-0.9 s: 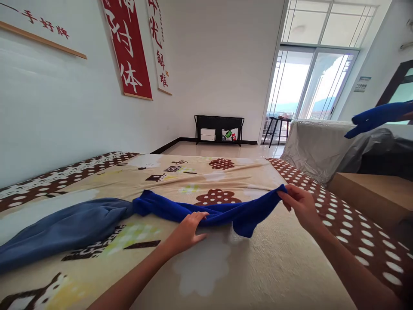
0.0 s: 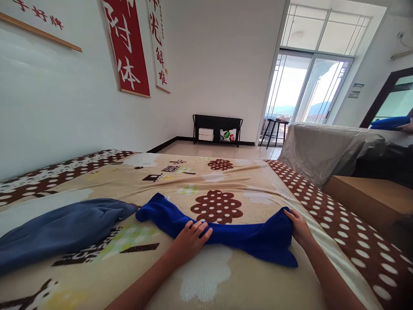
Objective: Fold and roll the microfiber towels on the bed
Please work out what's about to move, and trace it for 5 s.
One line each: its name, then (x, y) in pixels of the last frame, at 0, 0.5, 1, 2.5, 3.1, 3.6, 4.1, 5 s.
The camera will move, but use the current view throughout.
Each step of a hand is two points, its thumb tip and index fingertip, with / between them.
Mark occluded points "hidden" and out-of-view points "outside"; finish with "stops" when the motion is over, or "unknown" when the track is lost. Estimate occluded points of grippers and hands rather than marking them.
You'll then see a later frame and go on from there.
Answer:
royal blue microfiber towel: (223, 234) (222, 235) (220, 231) (222, 232) (221, 179) (222, 216) (223, 248) (223, 247)
left hand: (201, 239)/(212, 232) (199, 239)/(201, 229) (184, 222)/(189, 217) (145, 203)/(144, 204) (125, 171)/(124, 168) unknown

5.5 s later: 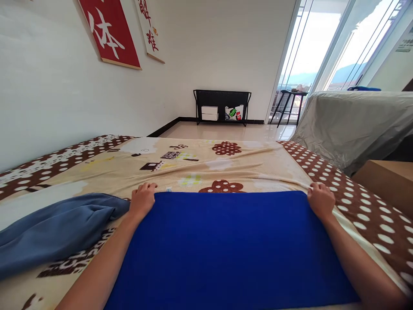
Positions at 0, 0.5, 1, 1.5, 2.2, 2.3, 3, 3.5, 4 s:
left hand: (159, 191)/(163, 188) (228, 208)/(229, 195) (165, 204)/(164, 192) (203, 200)/(205, 189) (238, 212)/(235, 196) (237, 212)/(235, 196) (235, 213)/(234, 196) (235, 213)/(234, 196) (257, 217)/(258, 202)
right hand: (305, 188)/(305, 186) (240, 205)/(236, 194) (298, 200)/(297, 190) (264, 196)/(263, 184) (241, 208)/(239, 195) (241, 208)/(237, 195) (246, 213)/(239, 199) (297, 207)/(290, 196) (305, 206)/(300, 196)

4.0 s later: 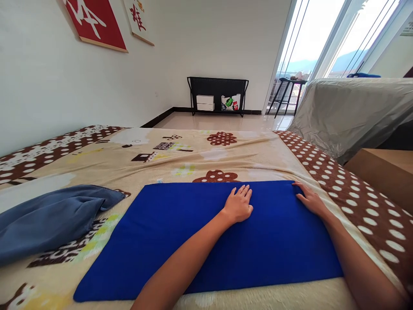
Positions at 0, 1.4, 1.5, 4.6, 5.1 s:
left hand: (249, 205)/(251, 190) (204, 226)/(216, 206) (177, 228)/(190, 208) (229, 175)/(225, 170) (204, 143)/(202, 145)
right hand: (297, 194)/(292, 185) (250, 218)/(239, 205) (276, 216)/(265, 203) unknown

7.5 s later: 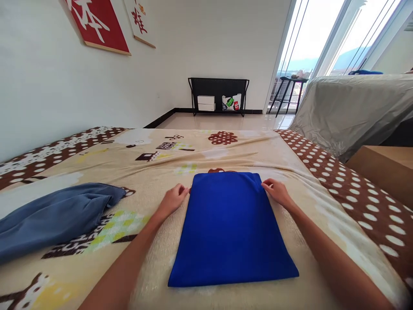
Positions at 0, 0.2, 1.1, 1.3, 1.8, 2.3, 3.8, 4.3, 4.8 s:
left hand: (188, 188)/(186, 193) (200, 178)/(196, 176) (204, 174)/(201, 174) (203, 173)/(200, 172) (204, 174)/(201, 173) (202, 167)/(200, 166) unknown
right hand: (262, 183)/(264, 186) (250, 176)/(254, 176) (259, 177)/(263, 180) (259, 175)/(263, 178) (258, 175)/(261, 178) (255, 172)/(258, 172) unknown

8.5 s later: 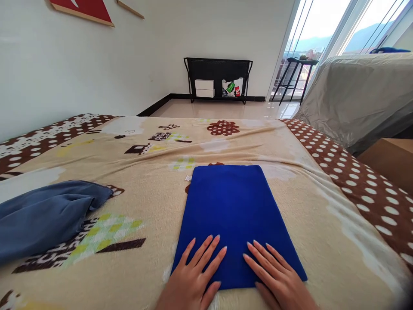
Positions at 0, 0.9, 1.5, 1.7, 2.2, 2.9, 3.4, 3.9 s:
left hand: (217, 278)/(230, 251) (167, 278)/(175, 269) (173, 272)/(181, 268) (179, 273)/(183, 268) (186, 272)/(195, 267) (247, 286)/(250, 261) (222, 285)/(231, 260) (174, 287)/(189, 268)
right hand: (258, 277)/(242, 256) (303, 270)/(299, 263) (299, 262)/(299, 256) (296, 266)/(296, 257) (283, 266)/(276, 258) (271, 280)/(264, 260) (259, 299)/(255, 258) (306, 283)/(291, 258)

